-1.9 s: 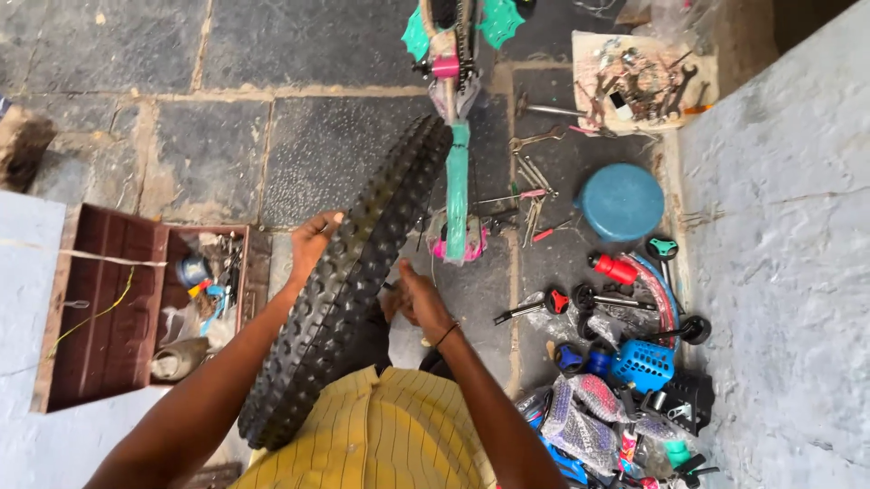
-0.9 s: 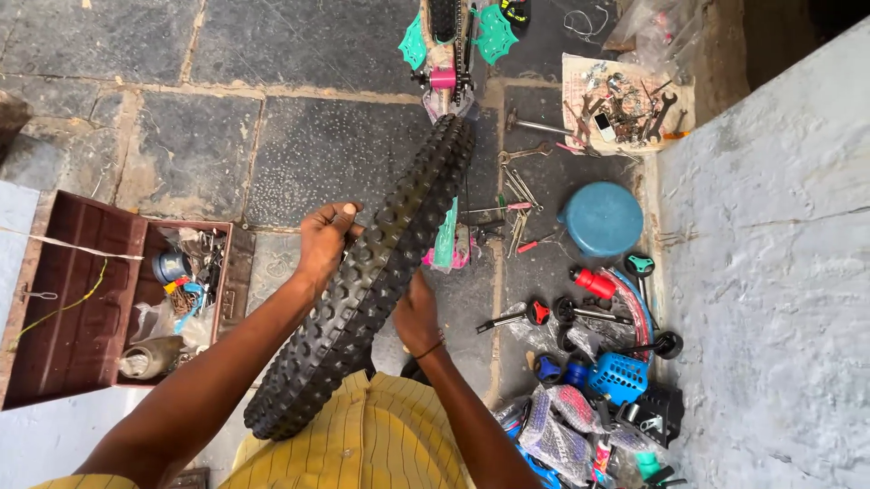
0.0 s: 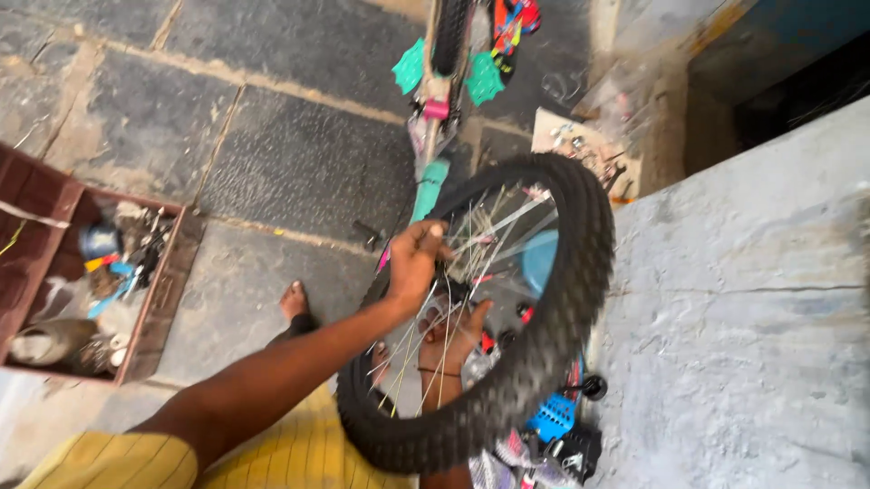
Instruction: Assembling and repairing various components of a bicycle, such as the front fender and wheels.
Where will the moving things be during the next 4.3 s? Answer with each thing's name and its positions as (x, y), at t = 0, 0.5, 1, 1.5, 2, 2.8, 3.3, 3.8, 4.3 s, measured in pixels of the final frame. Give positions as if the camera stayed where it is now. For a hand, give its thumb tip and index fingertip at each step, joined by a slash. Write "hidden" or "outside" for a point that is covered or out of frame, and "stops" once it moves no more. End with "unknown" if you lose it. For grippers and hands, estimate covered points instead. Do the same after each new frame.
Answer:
bicycle wheel with black knobby tire: (476, 307) (502, 327) (506, 324) (506, 321) (506, 318) (518, 313) (513, 269) (519, 297) (504, 287)
left hand: (438, 230)/(447, 228) (443, 300)/(435, 298) (435, 281)/(419, 330) (442, 282)/(425, 335) (445, 288)/(451, 298) (453, 282)/(450, 299) (464, 251)/(466, 251) (465, 265)/(453, 293) (444, 266)/(444, 276)
right hand: (491, 295)/(458, 292) (516, 304)/(503, 285) (514, 310)/(507, 292) (511, 309)/(509, 292) (506, 307)/(511, 290) (521, 298)/(517, 280) (522, 294)/(519, 280) (523, 279)/(519, 268) (534, 291)/(537, 300)

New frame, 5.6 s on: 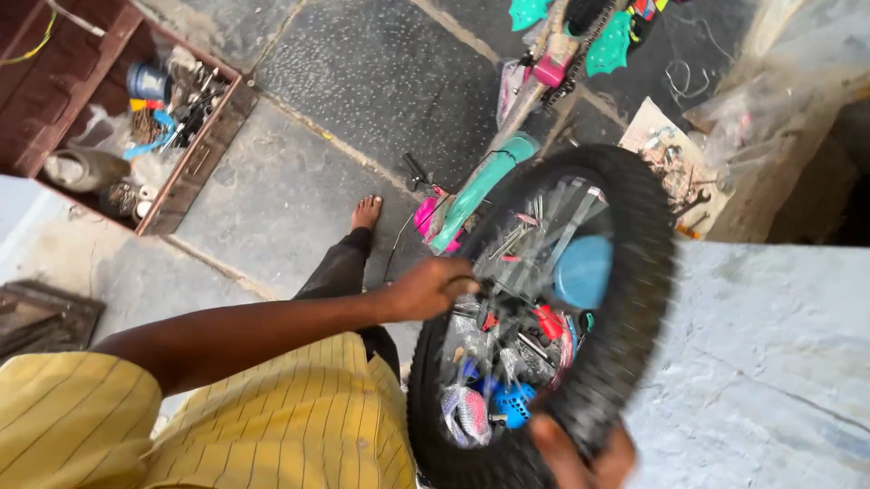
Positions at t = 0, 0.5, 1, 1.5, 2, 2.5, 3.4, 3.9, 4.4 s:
bicycle wheel with black knobby tire: (537, 319) (463, 283) (484, 273) (451, 281) (508, 250) (507, 256) (526, 226) (527, 231) (533, 235)
left hand: (475, 288)/(469, 285) (393, 261)/(385, 260) (296, 245)/(285, 244) (461, 319)/(449, 290) (490, 309)/(484, 276) (497, 298)/(488, 263) (525, 299)/(502, 255) (525, 302)/(501, 257) (532, 301)/(512, 253)
right hand: (545, 429)/(562, 396) (423, 321)/(440, 320) (444, 304)/(455, 295) (459, 282)/(452, 296) (446, 276)/(442, 276) (452, 270)/(451, 266) (517, 206)/(506, 211) (530, 204)/(515, 226) (530, 204)/(517, 224)

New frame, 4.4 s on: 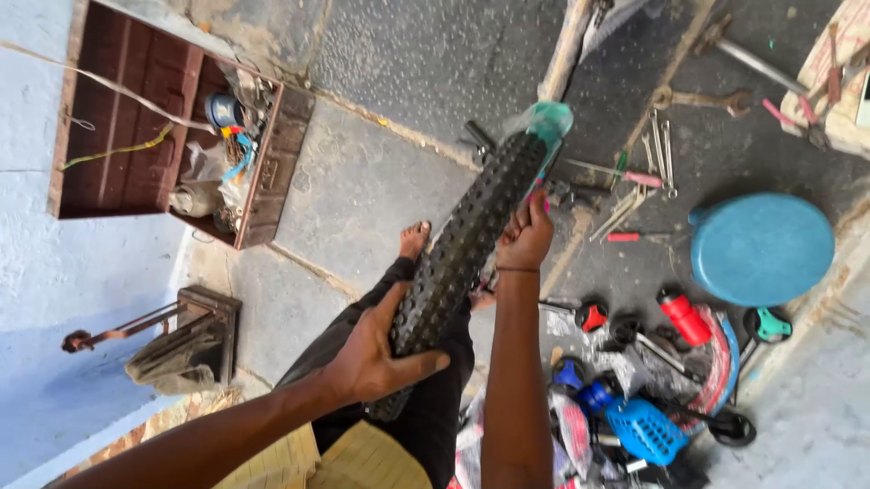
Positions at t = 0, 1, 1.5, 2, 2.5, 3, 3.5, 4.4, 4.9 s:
bicycle wheel with black knobby tire: (455, 258) (455, 291) (460, 271) (453, 286) (455, 291) (461, 291) (466, 294) (468, 290) (473, 299)
left hand: (441, 356)/(432, 286) (476, 311)/(455, 272) (473, 303)/(447, 265) (470, 310)/(455, 270) (475, 318)/(453, 282) (482, 322)/(461, 282) (487, 325)/(461, 280) (492, 323)/(467, 277) (496, 328)/(471, 289)
right hand: (548, 190)/(532, 220) (524, 314)/(518, 302) (523, 325)/(516, 306) (520, 298)/(516, 292) (519, 301)/(520, 290) (517, 302)/(519, 292) (521, 301)/(522, 295) (524, 308)/(519, 296) (535, 295)/(532, 293)

